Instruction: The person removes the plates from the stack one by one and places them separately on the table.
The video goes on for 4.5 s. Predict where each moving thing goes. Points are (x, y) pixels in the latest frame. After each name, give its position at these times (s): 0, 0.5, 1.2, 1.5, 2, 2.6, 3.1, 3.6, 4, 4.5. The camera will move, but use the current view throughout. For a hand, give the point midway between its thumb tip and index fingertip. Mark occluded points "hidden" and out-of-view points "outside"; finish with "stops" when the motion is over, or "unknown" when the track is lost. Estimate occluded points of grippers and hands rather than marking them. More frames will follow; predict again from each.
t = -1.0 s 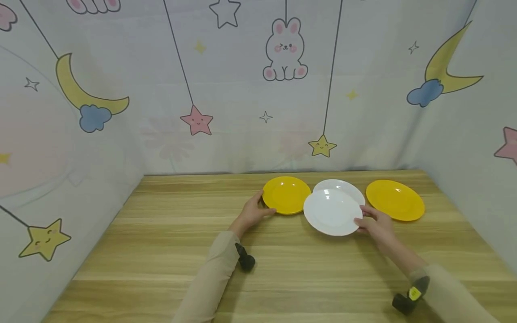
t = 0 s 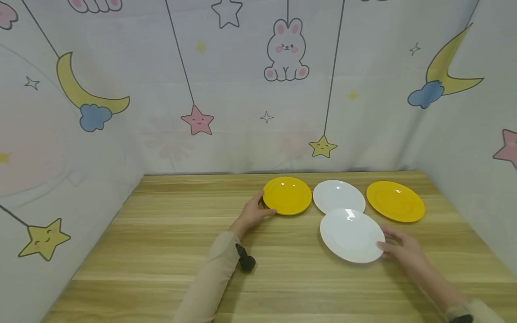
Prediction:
white plate: (352, 236) (359, 244) (360, 251) (359, 251) stops
right hand: (371, 234) (377, 242) (378, 247) (376, 247) (373, 247) (373, 241) (359, 219) (326, 202) (311, 198) (303, 195)

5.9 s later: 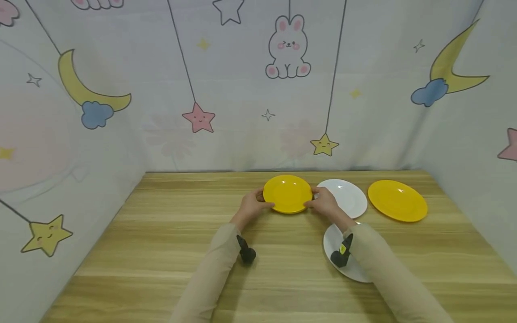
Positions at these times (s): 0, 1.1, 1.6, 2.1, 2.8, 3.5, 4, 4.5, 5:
yellow plate: (288, 194) (286, 195) (284, 195) (283, 195) (279, 195) (267, 191) (256, 189) (241, 190) (231, 193)
left hand: (266, 194) (262, 194) (261, 194) (259, 194) (254, 192) (242, 188) (231, 187) (216, 189) (207, 193)

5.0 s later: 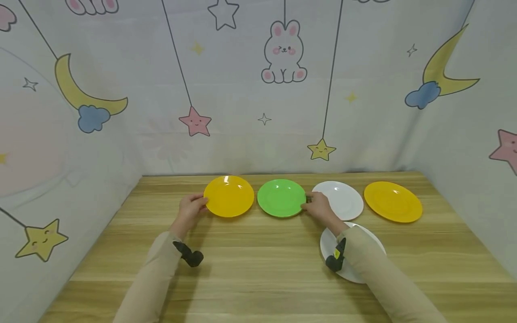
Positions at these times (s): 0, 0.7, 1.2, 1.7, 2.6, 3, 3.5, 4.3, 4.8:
left hand: (204, 196) (203, 200) (205, 202) (205, 204) (205, 198) (223, 195) (242, 195) (253, 199) (259, 200)

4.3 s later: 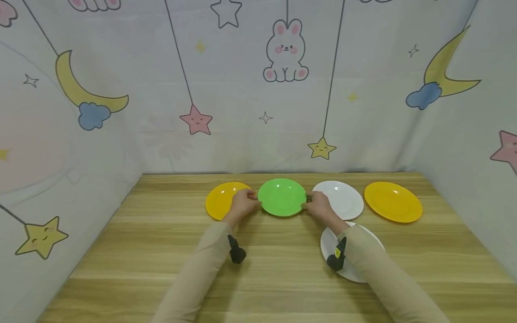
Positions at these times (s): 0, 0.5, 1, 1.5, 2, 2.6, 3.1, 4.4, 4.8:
green plate: (282, 197) (282, 197) (282, 197) (282, 197) (282, 197) (282, 196) (278, 194) (242, 185) (227, 184)
left hand: (254, 197) (259, 199) (263, 199) (261, 198) (260, 197) (260, 194) (254, 192) (218, 187) (203, 187)

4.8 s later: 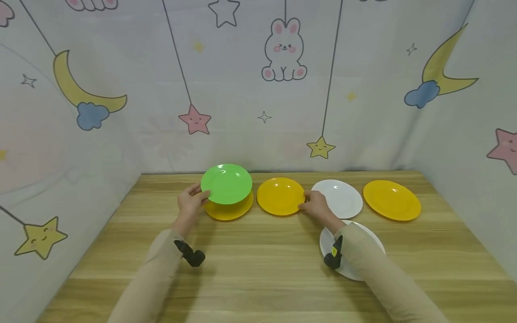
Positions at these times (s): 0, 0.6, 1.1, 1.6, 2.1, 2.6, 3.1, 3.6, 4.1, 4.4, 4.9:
green plate: (226, 184) (204, 184) (184, 187) (178, 194) (177, 199) stops
left hand: (202, 187) (180, 190) (161, 193) (156, 200) (155, 204) (158, 207) (158, 210) stops

